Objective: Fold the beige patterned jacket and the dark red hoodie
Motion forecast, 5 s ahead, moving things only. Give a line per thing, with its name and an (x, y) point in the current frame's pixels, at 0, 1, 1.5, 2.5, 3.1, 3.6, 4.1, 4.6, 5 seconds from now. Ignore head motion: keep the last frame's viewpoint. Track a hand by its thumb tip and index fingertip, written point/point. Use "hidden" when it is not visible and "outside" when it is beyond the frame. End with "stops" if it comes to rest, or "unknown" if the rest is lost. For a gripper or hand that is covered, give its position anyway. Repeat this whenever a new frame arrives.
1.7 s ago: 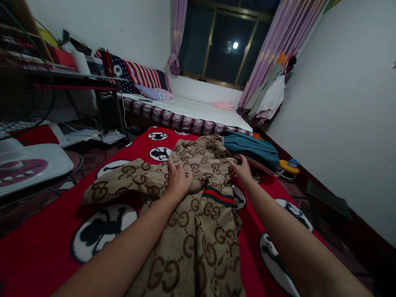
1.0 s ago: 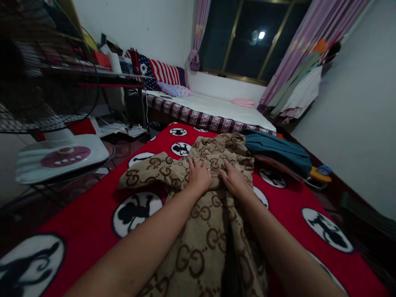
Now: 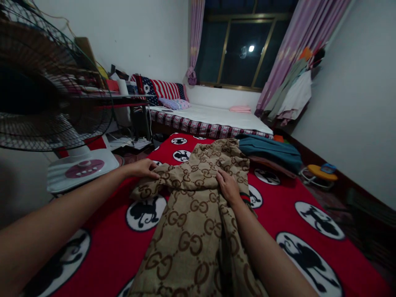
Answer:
beige patterned jacket: (198, 210) (208, 217) (213, 202) (212, 213) (207, 221) (209, 216) (214, 165) (213, 195) (214, 190)
left hand: (160, 179)/(159, 178) (223, 184)/(227, 175) (227, 194)/(228, 180) (222, 186)/(226, 185) (159, 214)/(185, 203) (178, 228)/(191, 225) unknown
right hand: (217, 174)/(216, 171) (222, 210)/(221, 204) (235, 165)/(240, 158) (222, 178)/(221, 171) (270, 262)/(250, 235) (230, 246)/(221, 233) (244, 167)/(244, 168) (262, 225)/(257, 224) (229, 163)/(234, 153)

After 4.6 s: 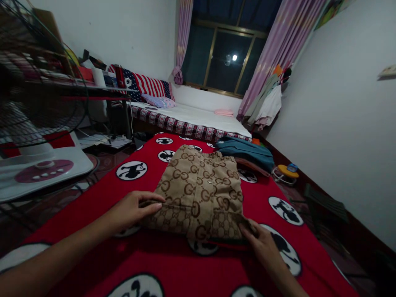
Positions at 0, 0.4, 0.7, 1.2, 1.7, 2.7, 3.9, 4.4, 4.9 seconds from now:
beige patterned jacket: (199, 194) (200, 189) (200, 197) (199, 195) (199, 193) (197, 194) (197, 194) (195, 190) (211, 186)
left hand: (163, 200)/(164, 197) (208, 166)/(207, 158) (202, 170)/(201, 161) (191, 160)/(188, 152) (186, 161)/(175, 153) (186, 161)/(176, 154) (185, 166)/(172, 154) (175, 193)/(173, 186) (186, 206)/(191, 192)
right hand: (243, 219)/(238, 218) (215, 163)/(219, 154) (211, 173)/(216, 168) (223, 172)/(229, 166) (224, 167)/(234, 158) unknown

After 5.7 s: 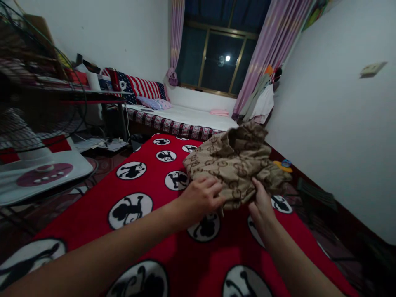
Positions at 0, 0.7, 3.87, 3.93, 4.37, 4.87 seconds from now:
beige patterned jacket: (232, 167) (225, 194) (217, 199) stops
left hand: (219, 209)/(223, 202) (217, 206)/(220, 186) unknown
right hand: (251, 178)/(249, 173) (241, 188)/(246, 182) (222, 179)/(217, 176) (222, 178)/(218, 174) (219, 173)/(223, 170) (245, 162)/(234, 167)

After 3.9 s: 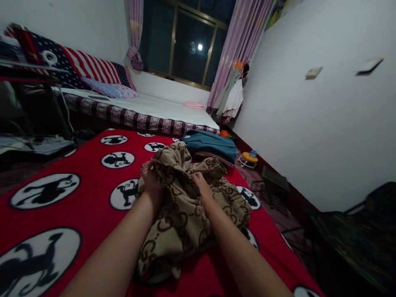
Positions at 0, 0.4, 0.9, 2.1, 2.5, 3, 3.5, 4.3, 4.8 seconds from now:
left hand: (155, 158)/(161, 154) (156, 158)/(162, 152) (182, 154)/(190, 153) (200, 174)/(198, 172) (187, 169)/(183, 160) (178, 165)/(182, 159) (175, 179)/(174, 171) (153, 192)/(147, 179) (155, 193)/(152, 179)
right hand: (191, 182)/(187, 177) (187, 176)/(193, 171) (215, 161)/(205, 167) (206, 163)/(202, 160) (194, 158)/(194, 152) (185, 181)/(189, 169) (187, 182)/(190, 175) (205, 183)/(217, 169) (206, 190)/(220, 179)

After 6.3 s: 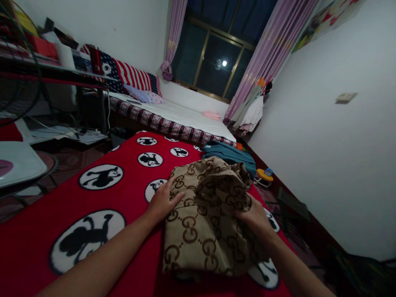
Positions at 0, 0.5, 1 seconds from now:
beige patterned jacket: (209, 216) (227, 177) (236, 157)
left hand: (183, 191)/(178, 177) (175, 188)/(169, 175) (177, 192)/(174, 177)

